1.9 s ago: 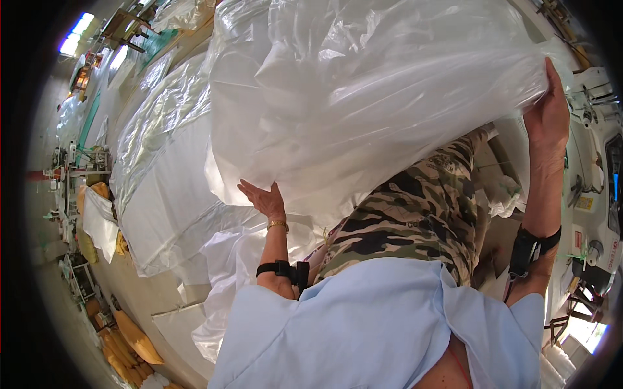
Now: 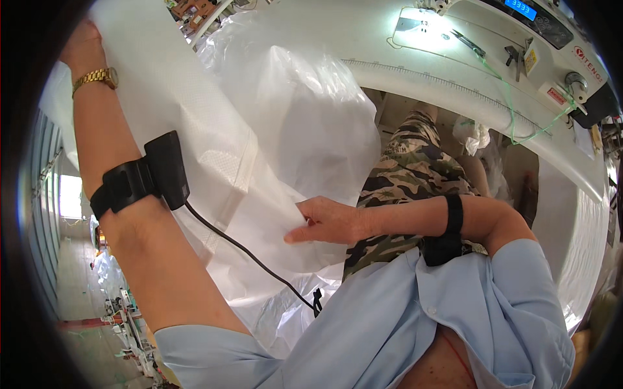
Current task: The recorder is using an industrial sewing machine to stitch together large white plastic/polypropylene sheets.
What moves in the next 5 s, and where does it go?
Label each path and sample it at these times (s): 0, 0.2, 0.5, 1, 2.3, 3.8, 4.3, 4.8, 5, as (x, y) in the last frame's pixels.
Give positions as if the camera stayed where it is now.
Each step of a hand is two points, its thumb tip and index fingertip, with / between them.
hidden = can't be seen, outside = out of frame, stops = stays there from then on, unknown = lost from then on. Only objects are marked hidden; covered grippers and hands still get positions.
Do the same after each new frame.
white woven bag piece: (204, 146) (201, 134) (262, 170) (290, 159) (230, 193) (461, 119) (452, 117) stops
glossy white flat sheet: (560, 238) (560, 238) (560, 238) (560, 238) (560, 238) (560, 238) (560, 238) (586, 270) (587, 275)
right hand: (286, 240)/(291, 234) (284, 202)/(286, 189) (273, 130)/(276, 124) (257, 64)/(256, 72) (324, 213)/(334, 221) (536, 187)/(541, 182) (554, 255)/(554, 252) (532, 319)/(525, 322) (536, 322)/(530, 324)

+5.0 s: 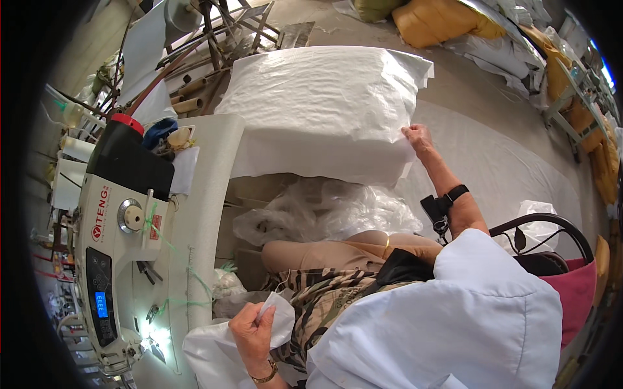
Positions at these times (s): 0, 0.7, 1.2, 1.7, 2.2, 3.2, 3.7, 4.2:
white woven bag piece: (214, 355) (228, 355) (219, 360) (221, 373) outside outside outside outside
glossy white flat sheet: (326, 105) (310, 142) (304, 173) (310, 181) (277, 205) (214, 353) outside outside
left hand: (275, 308)/(267, 310) (306, 291)/(262, 259) (258, 300)/(259, 284) (247, 320)/(248, 309) (267, 348)/(223, 311) outside unknown
right hand: (401, 128)/(405, 133) (288, 258)/(278, 251) (330, 197)/(321, 201) (431, 124)/(426, 122) (312, 67)/(299, 55) (235, 366)/(206, 360) (232, 381)/(202, 381) outside/(194, 383)

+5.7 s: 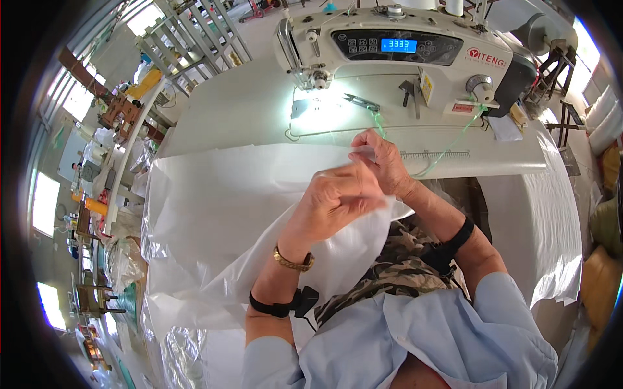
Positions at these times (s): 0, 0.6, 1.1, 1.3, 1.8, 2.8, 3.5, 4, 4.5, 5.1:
white woven bag piece: (341, 248) (333, 263) (341, 265) (342, 263) (321, 244) (301, 234) (281, 247) (298, 232) (322, 206) (330, 208)
glossy white flat sheet: (229, 199) (225, 226) (228, 234) (228, 235) (203, 234) (157, 231) (226, 249) stops
left hand: (379, 206)/(378, 197) (370, 216)/(364, 209) (376, 215)/(360, 213) (377, 216)/(363, 215) (320, 217)/(301, 207) (265, 197)/(265, 176) (279, 158)/(271, 152) (208, 123)/(207, 122) (202, 103)/(201, 128) (209, 106)/(210, 125)
right hand: (354, 157)/(357, 144) (370, 202)/(367, 195) (383, 216)/(378, 215) (380, 229)/(371, 219) (394, 199)/(390, 195) (432, 168)/(421, 161) (323, 175)/(316, 138) (315, 230)/(314, 210) (325, 307)/(333, 296) (317, 211)/(317, 216)

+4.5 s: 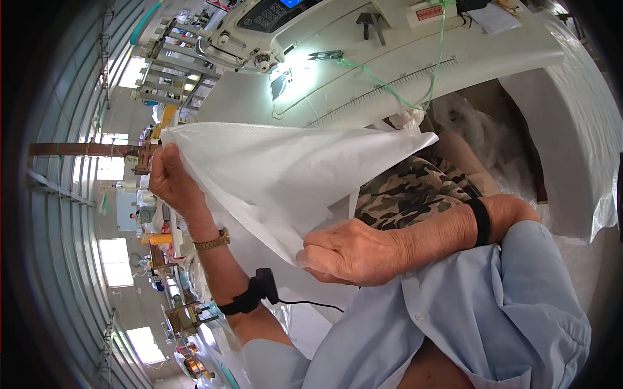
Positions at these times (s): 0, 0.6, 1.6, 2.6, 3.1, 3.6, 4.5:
white woven bag piece: (277, 180) (265, 184) (274, 189) (374, 202) (366, 207) (365, 222) (352, 215)
left hand: (169, 143)/(182, 157) (172, 144)/(185, 152) (146, 192)/(159, 182) (340, 134)/(332, 150) (340, 140)/(335, 156) (343, 131)/(341, 153) (325, 141)/(319, 155)
right hand: (314, 271)/(314, 259) (288, 182)/(296, 186) (319, 137)/(321, 117) (416, 184)/(412, 157) (353, 152)/(377, 161) (376, 158)/(350, 124) (339, 151)/(358, 156)

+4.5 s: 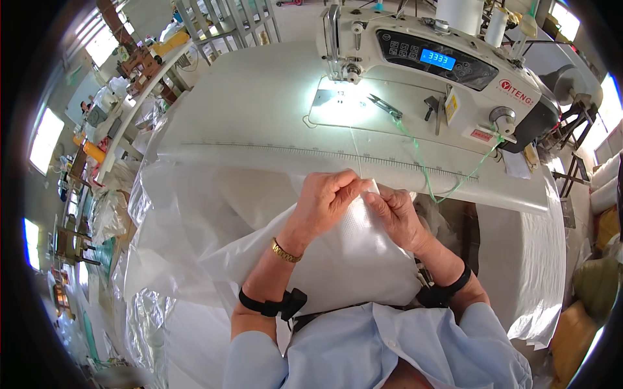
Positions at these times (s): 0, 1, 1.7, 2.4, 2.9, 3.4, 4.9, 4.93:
white woven bag piece: (346, 258) (319, 195) (329, 195) (329, 204) (321, 197) (322, 191) stops
glossy white flat sheet: (190, 224) (167, 201) (183, 208) (175, 215) (175, 204) (179, 196) (171, 217) (171, 218)
clear plastic liner: (144, 199) (139, 179) (158, 170) (143, 184) (147, 177) (154, 171) (157, 180) (157, 182)
left hand: (365, 181)/(348, 189) (321, 88)/(308, 94) (344, 110)/(334, 110) (347, 141)/(338, 115) (343, 138)/(336, 115) (336, 129)/(335, 114) (339, 122)/(330, 119) (340, 120)/(331, 116)
right hand: (365, 196)/(373, 209) (351, 114)/(345, 119) (347, 124)/(344, 120) (345, 124)/(344, 115) (340, 121)/(342, 114) (339, 122)/(344, 118) (345, 136)/(340, 132) (345, 136)/(341, 133)

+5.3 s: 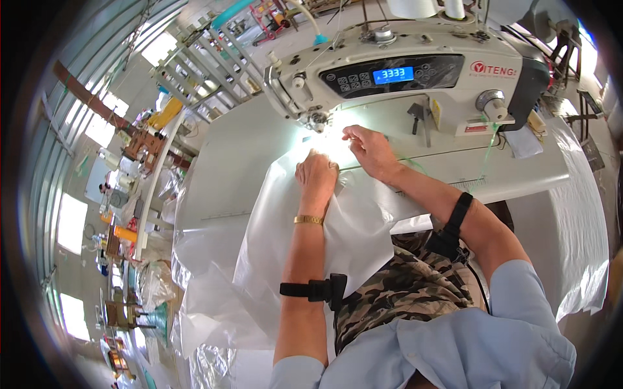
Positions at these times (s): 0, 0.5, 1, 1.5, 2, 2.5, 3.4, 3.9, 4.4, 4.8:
white woven bag piece: (341, 229) (333, 241) (334, 242) (331, 234) (333, 238) (312, 235) (279, 274) (286, 278) (280, 285) (274, 279)
glossy white flat sheet: (209, 277) (210, 274) (210, 276) (211, 276) (398, 224) stops
clear plastic liner: (185, 258) (185, 257) (186, 255) (186, 255) (184, 274) (184, 274) (351, 265) (351, 249) (348, 240) (347, 239)
left hand: (331, 163)/(325, 167) (330, 164)/(327, 166) (330, 173)/(329, 169) (326, 162)/(325, 162) (333, 228)/(309, 200) (328, 301)/(318, 296) (240, 317)/(233, 309) (332, 311)/(329, 309) (325, 312)/(324, 315) (315, 312)/(315, 315)
right hand: (348, 142)/(346, 131) (332, 127)/(340, 123) (333, 132)/(340, 128) (339, 143)/(339, 137) (369, 169)/(364, 160) (376, 263)/(369, 248) (337, 348)/(343, 355) (364, 312)/(371, 304) (363, 286)/(358, 279) (357, 299)/(356, 299)

